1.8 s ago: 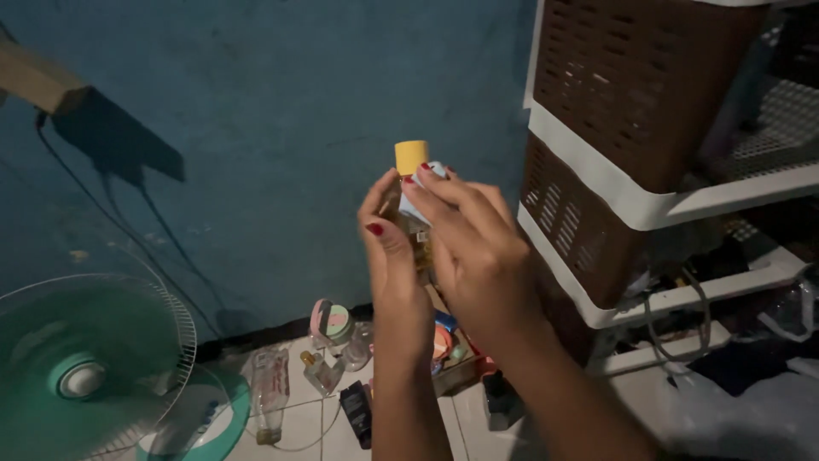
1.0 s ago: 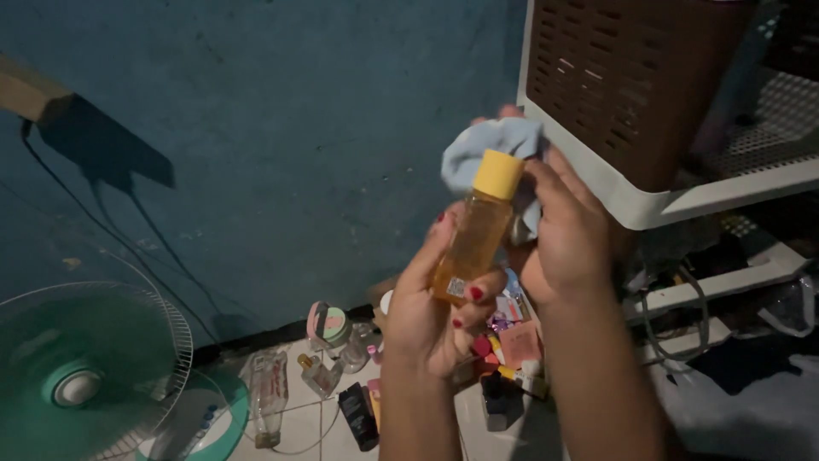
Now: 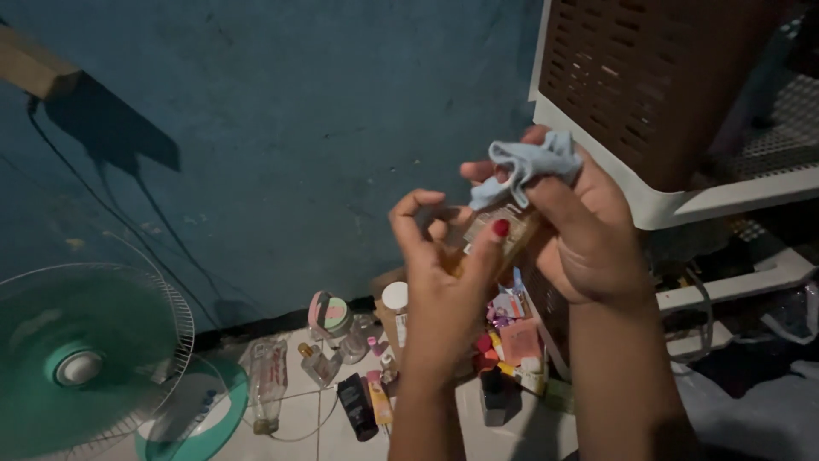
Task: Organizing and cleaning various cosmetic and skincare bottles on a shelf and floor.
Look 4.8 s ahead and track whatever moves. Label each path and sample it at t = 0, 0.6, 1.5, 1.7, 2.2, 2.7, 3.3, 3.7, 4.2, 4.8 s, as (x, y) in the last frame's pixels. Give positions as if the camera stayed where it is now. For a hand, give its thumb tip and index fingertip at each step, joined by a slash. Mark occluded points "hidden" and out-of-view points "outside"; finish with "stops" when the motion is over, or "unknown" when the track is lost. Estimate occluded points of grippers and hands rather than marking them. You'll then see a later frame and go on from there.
amber bottle with yellow cap: (505, 224) (514, 223) (442, 206) (458, 205) (416, 191) (564, 116) outside outside outside outside
light blue cloth: (527, 166) (567, 138) (561, 184) (516, 176) (481, 219) (662, 143) outside outside outside outside
left hand: (494, 230)/(437, 195) (520, 239)/(468, 206) (406, 221)/(418, 205) (458, 223)/(451, 208) (379, 217)/(446, 215) (521, 130)/(553, 103) outside outside outside outside
right hand: (540, 180)/(524, 143) (585, 142)/(550, 139) (568, 183)/(552, 161) (508, 193)/(506, 146) (493, 232)/(465, 199) (608, 126)/(589, 100) outside outside outside outside

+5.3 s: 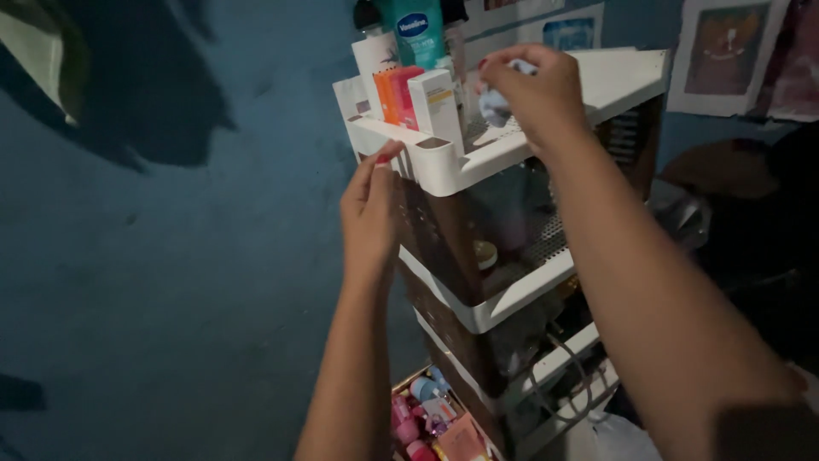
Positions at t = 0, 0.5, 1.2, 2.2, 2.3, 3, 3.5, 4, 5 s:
light blue cloth: (499, 100) (429, 256) (411, 382) hidden hidden (376, 341) (297, 421) (321, 353) (297, 391)
pink bottle with pink cap: (403, 417) (403, 417) (403, 417) (403, 417) (399, 433) (329, 356) (247, 368) (280, 378) (257, 377)
left hand: (386, 165)/(401, 146) (307, 277)/(326, 254) (281, 409)/(293, 392) (279, 414)/(296, 420) (284, 414)/(301, 417) (304, 363)/(339, 348) (216, 398)/(252, 354) (237, 398)/(274, 355) (237, 391)/(267, 358)
right hand: (481, 72)/(486, 66) (417, 232)/(413, 223) (401, 373)/(392, 378) (402, 455)/(425, 426) (398, 445)/(415, 437) (364, 326)/(354, 306) (299, 420)/(259, 380) (314, 367)/(310, 333) (301, 407)/(293, 362)

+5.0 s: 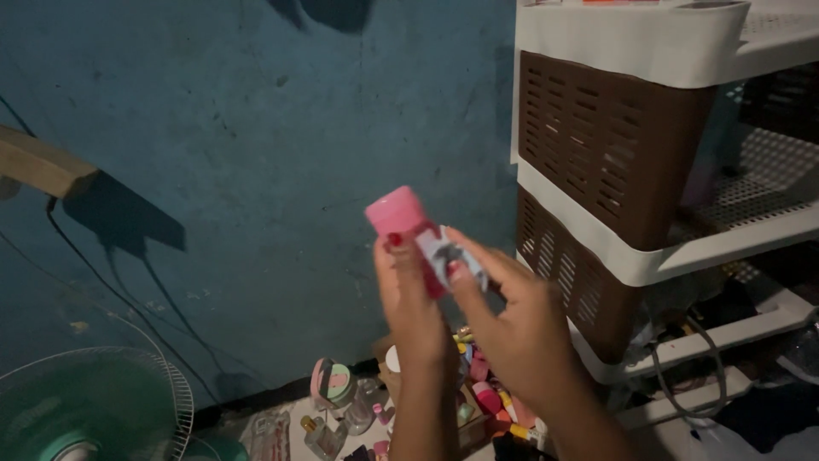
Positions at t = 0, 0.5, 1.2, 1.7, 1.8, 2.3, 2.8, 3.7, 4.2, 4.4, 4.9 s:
light blue cloth: (453, 260) (467, 253) (505, 252) (512, 262) (507, 262) (440, 286) (428, 291) (504, 261) (551, 233) (569, 243) (683, 233)
pink bottle with pink cap: (409, 239) (413, 250) (479, 254) (474, 272) (458, 264) (389, 247) (390, 236) (477, 247) (482, 245) (478, 252) (598, 230)
left hand: (396, 243)/(415, 227) (432, 248)/(423, 226) (496, 282)/(426, 203) (502, 283)/(433, 222) (486, 268)/(426, 230) (361, 248)/(422, 224) (372, 239)/(396, 221) (482, 247)/(462, 217) (445, 240)/(473, 216) (424, 235)/(495, 234) (522, 215)/(582, 217)
right hand: (457, 275)/(452, 233) (459, 268)/(443, 245) (475, 260)/(488, 197) (485, 252)/(478, 226) (480, 257)/(473, 235) (444, 298)/(443, 237) (436, 305)/(425, 240) (531, 226)/(502, 244) (553, 200)/(545, 201) (564, 207)/(544, 186) (633, 221)/(604, 189)

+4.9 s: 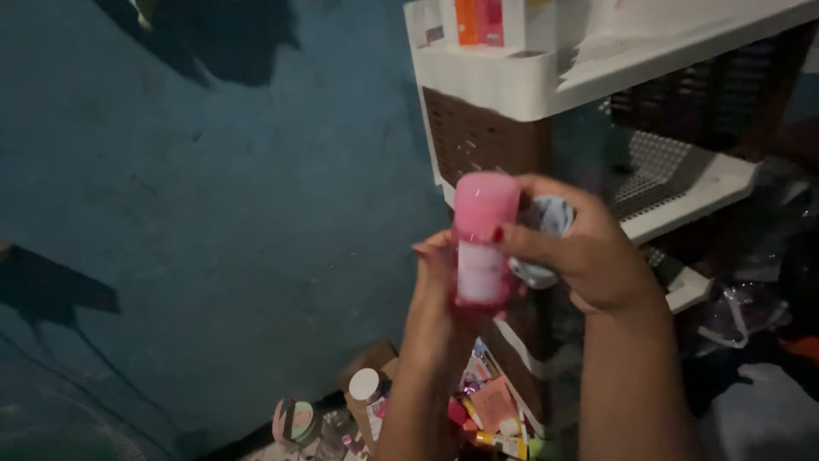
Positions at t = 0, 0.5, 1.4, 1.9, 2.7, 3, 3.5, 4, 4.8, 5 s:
light blue cloth: (544, 237) (618, 196) (637, 178) (593, 197) (508, 224) (533, 257) (503, 228) (501, 265) (536, 263) (527, 271)
pink bottle with pink cap: (484, 242) (515, 157) (555, 127) (473, 184) (475, 232) (488, 265) (469, 258) (471, 225) (519, 225) (518, 228)
left hand: (415, 239)/(475, 231) (471, 194)/(540, 179) (542, 177)/(537, 165) (461, 212)/(449, 177) (445, 245)/(450, 213) (445, 241)/(487, 242) (447, 251)/(447, 243) (458, 270)/(444, 230) (517, 284)/(461, 224) (480, 270)/(491, 256)
right hand: (499, 234)/(484, 206) (586, 173)/(562, 146) (611, 144)/(593, 121) (615, 155)/(620, 114) (454, 213)/(472, 156) (492, 221)/(483, 196) (467, 203)/(457, 173) (464, 223)/(451, 193) (527, 190)/(516, 167) (519, 198)/(509, 167)

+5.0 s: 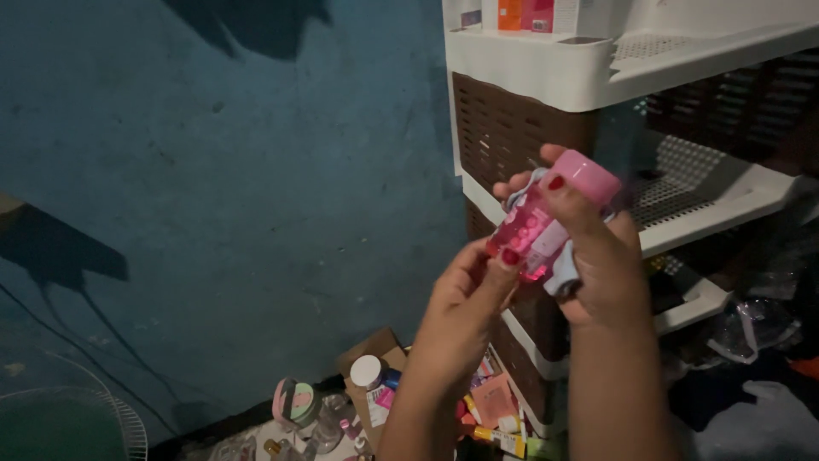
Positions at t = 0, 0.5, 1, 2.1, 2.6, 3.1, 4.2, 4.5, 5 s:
light blue cloth: (561, 262) (578, 260) (570, 256) (574, 184) (552, 238) (503, 248) (495, 236) (438, 228) (421, 229)
pink bottle with pink cap: (553, 218) (565, 220) (556, 219) (522, 198) (528, 189) (461, 240) (404, 225) (390, 221) (374, 221)
left hand: (509, 259)/(519, 246) (547, 278)/(508, 217) (520, 274)/(505, 227) (512, 268)/(480, 226) (465, 241)/(473, 229) (457, 240)/(435, 199) (342, 229)/(395, 207) (349, 231)/(396, 213) (338, 230)/(388, 211)
right hand: (562, 185)/(549, 154) (582, 177)/(577, 156) (571, 189)/(575, 146) (522, 192)/(578, 100) (484, 221)/(496, 185) (465, 279)/(466, 215) (505, 226)/(515, 185) (460, 249)/(436, 218) (455, 258)/(423, 217)

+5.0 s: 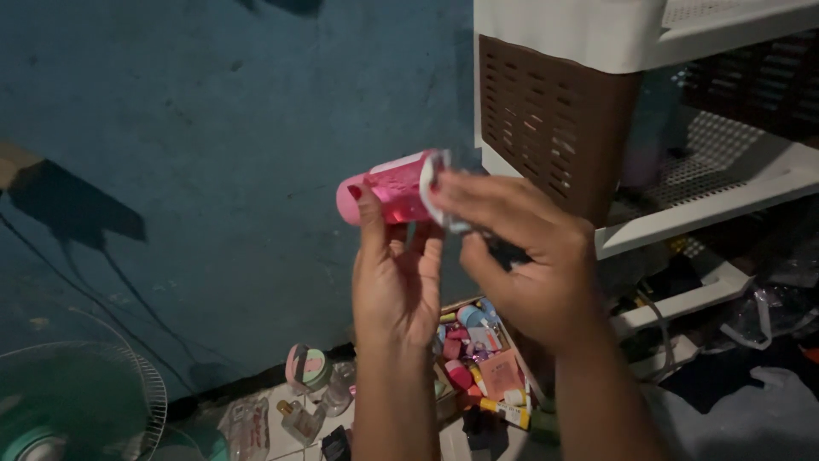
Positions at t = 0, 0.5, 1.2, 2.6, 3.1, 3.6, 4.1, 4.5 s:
light blue cloth: (443, 199) (502, 214) (524, 196) (453, 229) (460, 230) (466, 250) (470, 257) (472, 268)
pink bottle with pink cap: (390, 190) (433, 189) (403, 199) (412, 207) (417, 208) (423, 209) stops
left hand: (353, 197)/(405, 180) (412, 201)/(408, 167) (342, 202)/(365, 152) (359, 207)/(364, 177) (377, 201)/(376, 177) (395, 200)/(387, 176) (393, 197)/(387, 181) (393, 196)/(391, 183)
right hand: (477, 231)/(446, 184) (508, 194)/(486, 145) (546, 177)/(535, 132) (472, 251)/(435, 213) (460, 245)/(436, 202) (465, 262)/(438, 230) (467, 269)/(440, 234) (474, 277)/(443, 247)

